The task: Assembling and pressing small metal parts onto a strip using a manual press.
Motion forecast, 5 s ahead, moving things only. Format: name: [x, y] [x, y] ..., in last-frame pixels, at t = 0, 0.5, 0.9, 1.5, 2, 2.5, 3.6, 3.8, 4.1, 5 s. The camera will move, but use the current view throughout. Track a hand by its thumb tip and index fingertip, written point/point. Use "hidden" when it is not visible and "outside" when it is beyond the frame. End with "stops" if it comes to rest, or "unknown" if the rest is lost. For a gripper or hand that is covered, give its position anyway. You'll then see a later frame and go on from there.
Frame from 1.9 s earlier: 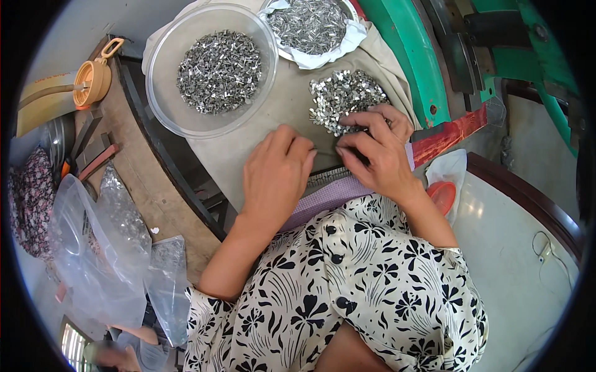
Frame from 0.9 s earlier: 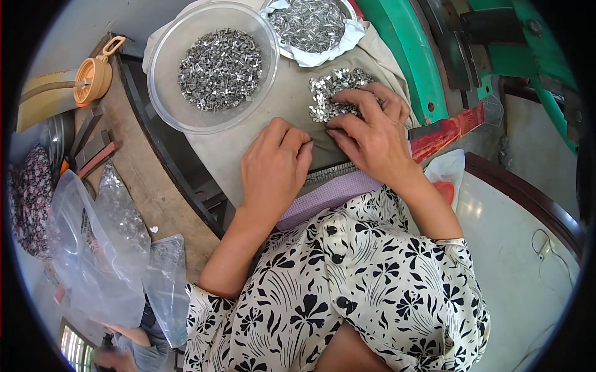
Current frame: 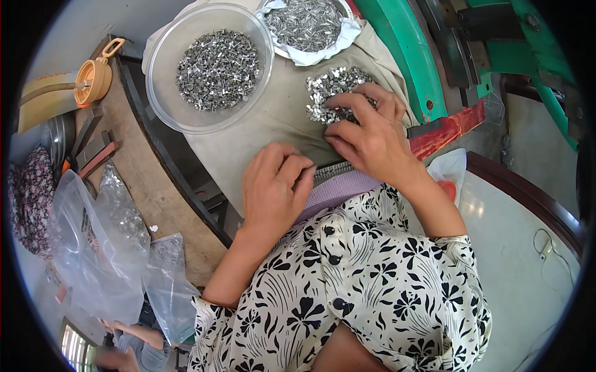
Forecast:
slotted metal strip: [328, 171] [344, 167] [330, 171] [333, 171] [329, 172] [336, 172] [330, 172] [323, 176] [330, 173] [335, 172]
left hand: [307, 171]/[303, 165] [333, 181]/[330, 167] [315, 188]/[313, 171] [320, 185]/[317, 173] [317, 187]/[313, 175] [325, 184]/[323, 171] [321, 186]/[316, 173] [319, 187]/[315, 174] [319, 187]/[315, 174] [326, 184]/[322, 171]
right hand: [336, 138]/[336, 131] [345, 142]/[343, 135] [355, 144]/[353, 136] [336, 150]/[337, 144] [345, 149]/[345, 141] [343, 153]/[340, 146] [332, 143]/[335, 136] [339, 173]/[341, 166] [340, 141]/[335, 133] [346, 152]/[350, 146]

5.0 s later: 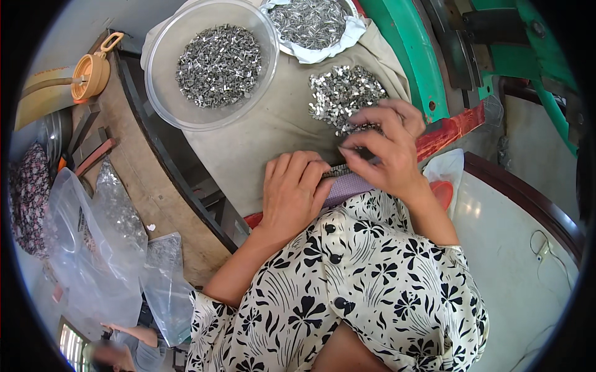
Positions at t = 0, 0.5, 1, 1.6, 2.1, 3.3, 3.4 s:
left hand: [327, 183]/[323, 170] [335, 178]/[333, 168] [336, 182]/[332, 170] [337, 175]/[336, 169] [336, 182]/[332, 167] [326, 186]/[325, 167] [326, 187]/[325, 167]
right hand: [348, 151]/[352, 145] [354, 144]/[350, 137] [347, 149]/[349, 142] [350, 149]/[350, 141] [340, 148]/[342, 140] [350, 176]/[351, 171] [350, 176]/[351, 172]

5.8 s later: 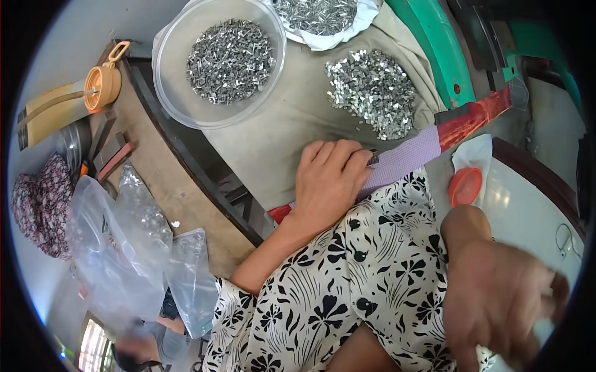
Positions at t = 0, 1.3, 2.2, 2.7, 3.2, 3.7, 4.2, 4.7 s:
slotted metal strip: [372, 159] [343, 167] [338, 157] [340, 153] [345, 152] [347, 153] [336, 163] [336, 163]
left hand: [363, 173]/[365, 156] [319, 182]/[316, 174] [309, 179]/[304, 161] [313, 175]/[306, 155] [328, 173]/[329, 158] [330, 168]/[326, 155] [318, 158]/[315, 150] [325, 161]/[326, 158]

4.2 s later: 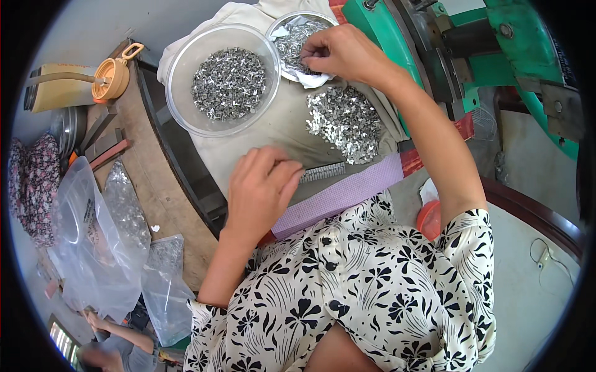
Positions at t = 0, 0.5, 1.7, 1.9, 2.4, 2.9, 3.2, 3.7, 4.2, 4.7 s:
pinch of thin metal pins: [303, 60] [301, 53] [318, 32] [323, 30] [323, 26] [339, 16] [334, 16] [326, 15] [323, 30] [324, 39]
left hand: [295, 176]/[294, 168] [300, 180]/[302, 177] [316, 47]/[307, 31] [324, 43]/[312, 27] [309, 29]/[306, 23] [327, 17]/[327, 16] [325, 19]/[326, 18] [313, 19]/[314, 20] [311, 50]/[309, 35] [308, 158]/[312, 144]
right hand: [307, 64]/[307, 55] [303, 54]/[305, 48] [317, 33]/[317, 41] [325, 27]/[322, 35] [324, 26]/[314, 32] [342, 14]/[330, 21] [340, 12]/[326, 16] [323, 15]/[321, 18] [318, 31]/[320, 32] [324, 39]/[321, 41]

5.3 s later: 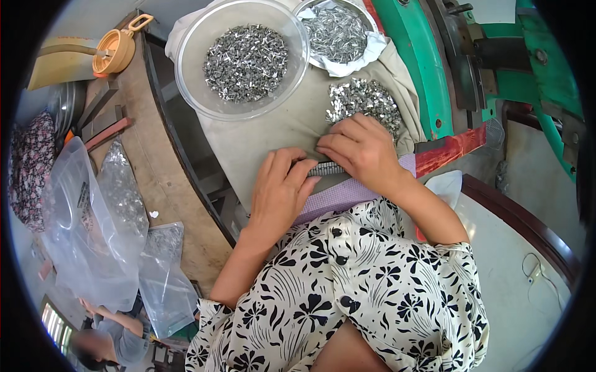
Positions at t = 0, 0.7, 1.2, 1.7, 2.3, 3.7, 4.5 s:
slotted metal strip: [324, 168] [311, 171] [300, 172] [291, 175] [289, 176] [303, 171] [310, 170]
pinch of thin metal pins: [318, 147] [318, 151] [294, 162] [289, 166] [288, 166] [308, 163] [322, 162]
left hand: [312, 181]/[312, 163] [291, 185]/[283, 169] [293, 184]/[284, 165] [291, 186]/[287, 173] [291, 186]/[288, 175] [288, 184]/[284, 168] [289, 183]/[284, 170]
right hand: [327, 154]/[325, 144] [326, 153]/[326, 146] [301, 166]/[303, 158] [297, 169]/[299, 159] [295, 170]/[299, 161] [316, 167]/[319, 157] [328, 166]/[332, 156]

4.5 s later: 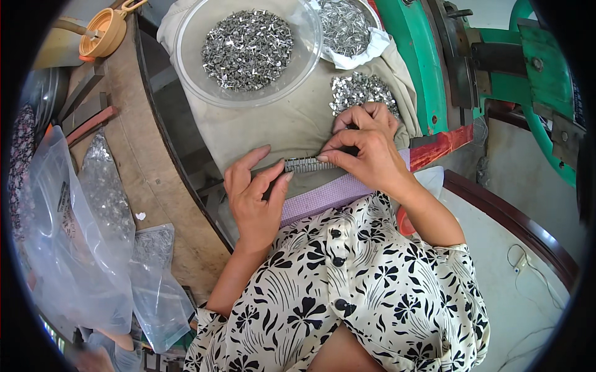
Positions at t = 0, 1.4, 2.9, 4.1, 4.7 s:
slotted metal strip: [312, 165] [316, 171] [317, 183] stops
pinch of thin metal pins: [319, 156] [306, 155] hidden hidden hidden
left hand: [285, 179]/[281, 165] [292, 187]/[286, 175] [276, 201]/[278, 189] [294, 164]/[290, 156] [268, 172]/[270, 161]
right hand: [325, 161]/[329, 151] [317, 158]/[317, 151] [352, 180]/[350, 167] [345, 177]/[348, 170] [313, 162]/[311, 155]

